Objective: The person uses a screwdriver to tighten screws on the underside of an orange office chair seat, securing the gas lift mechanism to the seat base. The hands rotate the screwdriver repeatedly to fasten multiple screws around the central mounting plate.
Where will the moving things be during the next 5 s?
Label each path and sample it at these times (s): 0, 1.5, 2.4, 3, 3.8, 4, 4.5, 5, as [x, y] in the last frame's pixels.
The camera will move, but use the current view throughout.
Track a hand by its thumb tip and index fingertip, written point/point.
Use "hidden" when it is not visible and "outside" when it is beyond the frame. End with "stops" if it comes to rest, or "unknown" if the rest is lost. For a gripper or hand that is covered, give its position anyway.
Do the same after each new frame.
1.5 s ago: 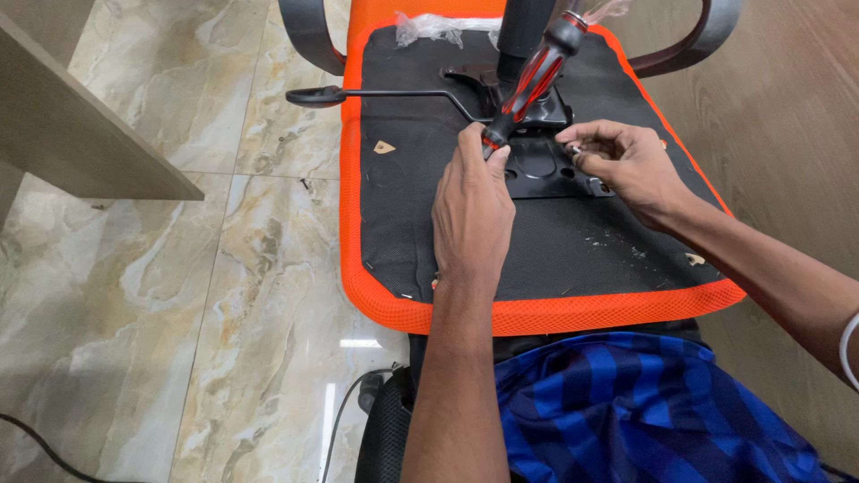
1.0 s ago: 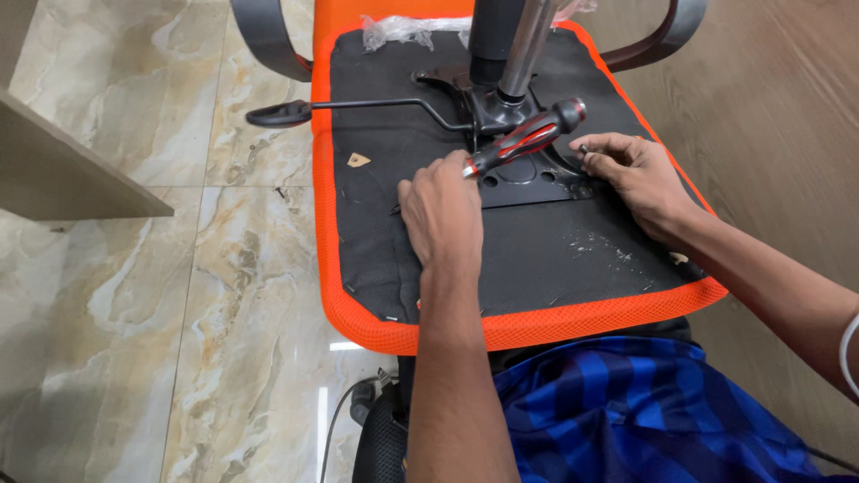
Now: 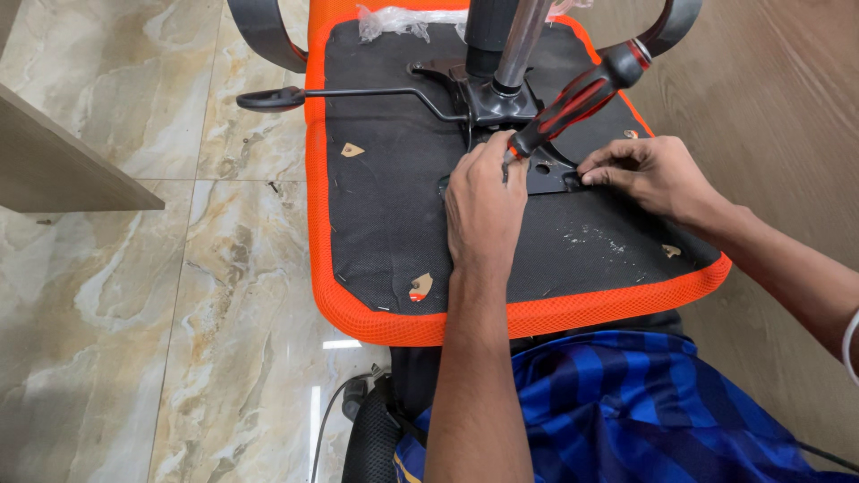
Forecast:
red and black screwdriver: [540, 130] [664, 83] [662, 63] [654, 56] [664, 49] [657, 54] [660, 53] [681, 61]
left hand: [521, 155]/[511, 140] [590, 172]/[573, 141] [581, 182]/[577, 170] [615, 148]/[614, 114] [662, 84]/[637, 78] [651, 92]/[638, 82] [658, 91]/[640, 84] [675, 98]/[659, 81]
right hand: [590, 180]/[584, 171] [712, 45]/[698, 34] [688, 32]/[682, 8] [642, 47]/[657, 9] [656, 28]/outside [685, 18]/outside [688, 30]/outside [661, 50]/[703, 8]

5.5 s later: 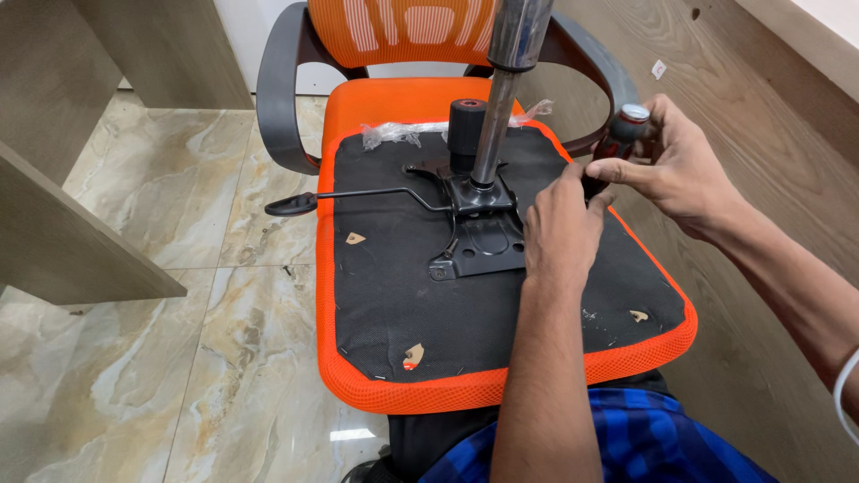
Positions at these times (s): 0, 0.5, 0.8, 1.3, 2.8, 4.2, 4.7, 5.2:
right hand: [600, 165]/[620, 129] [621, 147]/[630, 105] [611, 151]/[624, 93] [617, 155]/[649, 104] [612, 142]/[625, 104] [604, 146]/[635, 104] [614, 150]/[642, 112] [608, 154]/[652, 113]

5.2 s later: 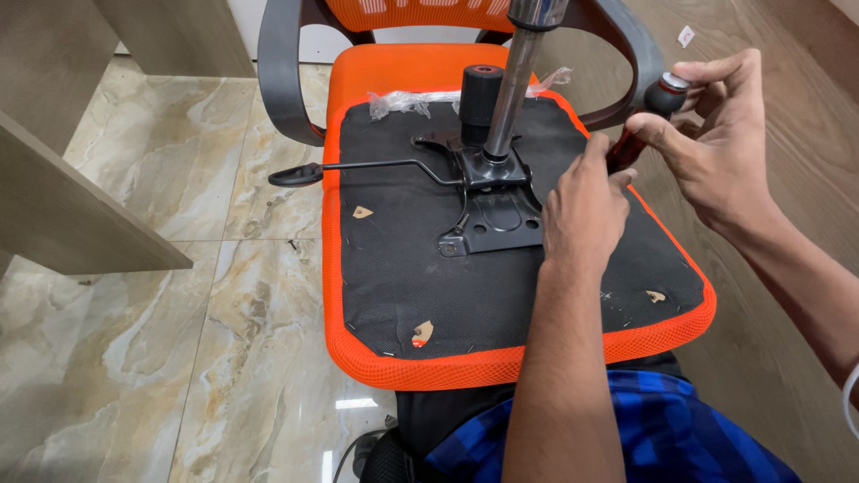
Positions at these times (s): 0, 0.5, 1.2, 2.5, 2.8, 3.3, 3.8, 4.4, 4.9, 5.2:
left hand: [631, 169]/[613, 147] [617, 177]/[604, 149] [637, 183]/[609, 161] [637, 185]/[612, 139] [620, 176]/[616, 154] [623, 175]/[617, 146] [639, 182]/[610, 146] [621, 175]/[607, 145] [630, 189]/[615, 139] [625, 178]/[607, 151]
right hand: [634, 122]/[686, 75] [641, 127]/[689, 72] [636, 126]/[682, 74] [628, 121]/[653, 64] [666, 122]/[667, 83] [651, 123]/[666, 89] [639, 114]/[663, 81] [650, 120]/[663, 80] [650, 126]/[672, 73] [631, 126]/[661, 83]

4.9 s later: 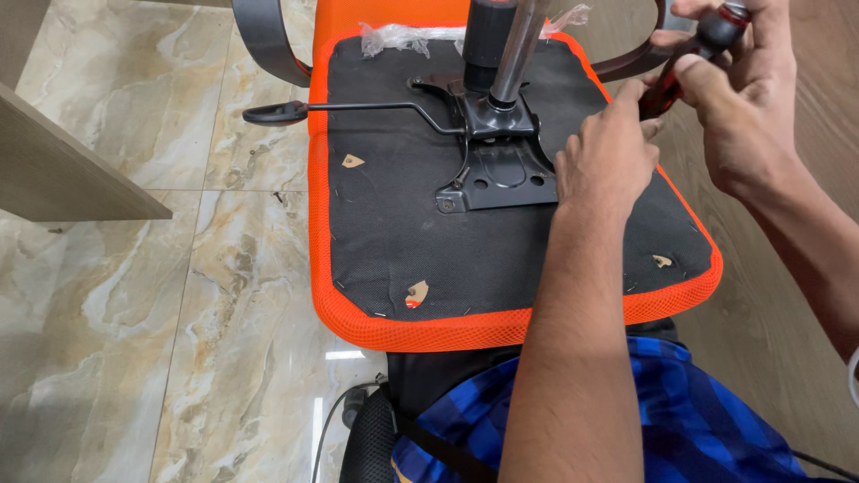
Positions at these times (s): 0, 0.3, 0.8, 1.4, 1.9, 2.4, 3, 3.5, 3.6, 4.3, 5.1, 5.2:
left hand: [651, 145]/[640, 86] [647, 131]/[630, 101] [638, 139]/[626, 101] [629, 138]/[628, 102] [656, 143]/[638, 99] [665, 133]/[636, 92] [658, 132]/[643, 114] [653, 137]/[635, 123] [654, 137]/[643, 103] [653, 129]/[637, 107] [639, 139]/[641, 107] [648, 134]/[640, 112]
right hand: [685, 70]/[720, 5] [662, 71]/[705, 16] [660, 73]/[699, 9] [673, 79]/[709, 12] [683, 60]/[745, 14] [672, 73]/[740, 19] [690, 82]/[745, 31] [686, 99]/[717, 25] [671, 94]/[708, 16] [665, 76]/[706, 17] [692, 75]/[711, 4] [675, 64]/[695, 12]

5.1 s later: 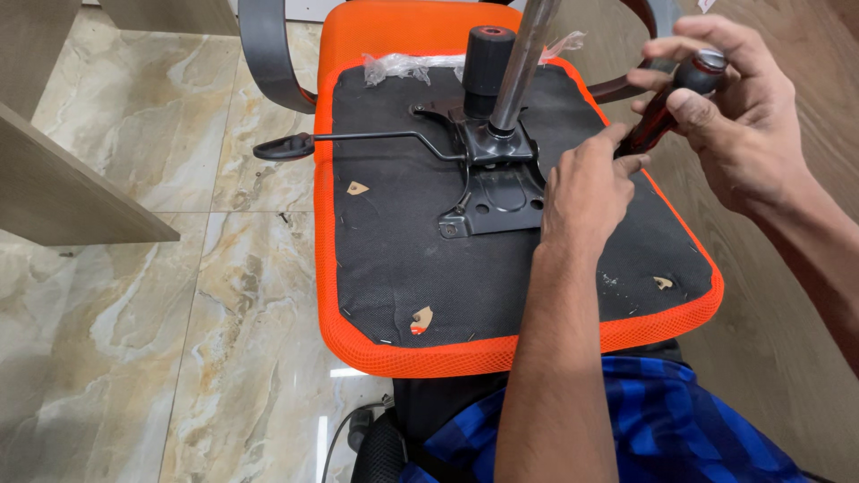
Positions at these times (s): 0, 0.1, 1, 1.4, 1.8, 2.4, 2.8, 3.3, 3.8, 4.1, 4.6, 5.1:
red and black screwdriver: [646, 130] [646, 131] [647, 126] [645, 134] [643, 131] [659, 142] [651, 145] [613, 146] [580, 156] [576, 157] [571, 153] [531, 127]
left hand: [631, 165]/[633, 133] [640, 160]/[632, 138] [645, 154]/[634, 127] [632, 164]/[636, 130] [621, 156]/[617, 138] [471, 224]/[463, 196] [461, 230]/[461, 208] [445, 226]/[445, 196] [447, 221]/[445, 184] [454, 222]/[452, 194] [458, 215]/[461, 201] [454, 217]/[441, 183]
right hand: [678, 107]/[693, 42] [662, 96]/[678, 49] [654, 107]/[682, 46] [656, 107]/[678, 53] [658, 107]/[685, 61] [698, 93]/[702, 75] [686, 91]/[692, 77] [647, 92]/[654, 74] [602, 101]/[607, 69] [596, 100]/[602, 70] [601, 100]/[596, 84] [577, 78]/[570, 65]

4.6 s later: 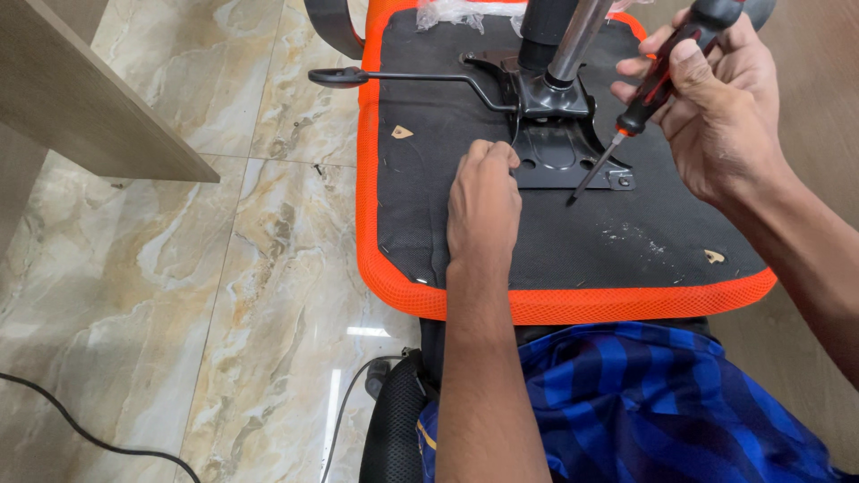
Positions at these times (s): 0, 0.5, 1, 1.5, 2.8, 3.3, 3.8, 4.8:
red and black screwdriver: [642, 105] [603, 71] [588, 61] [575, 68] [564, 67] [568, 72] [578, 74] [568, 85]
left hand: [506, 172]/[510, 158] [502, 173]/[491, 136] [500, 176]/[489, 139] [509, 182]/[504, 153] [534, 122]/[535, 107] [542, 128]/[541, 120] [546, 133]/[543, 125] [508, 146]/[520, 127]
right hand: [686, 44]/[682, 26] [667, 13]/[659, 0] [637, 4]/outside [606, 21]/outside [605, 17]/outside [600, 17]/outside [609, 17]/outside [603, 39]/[604, 23]

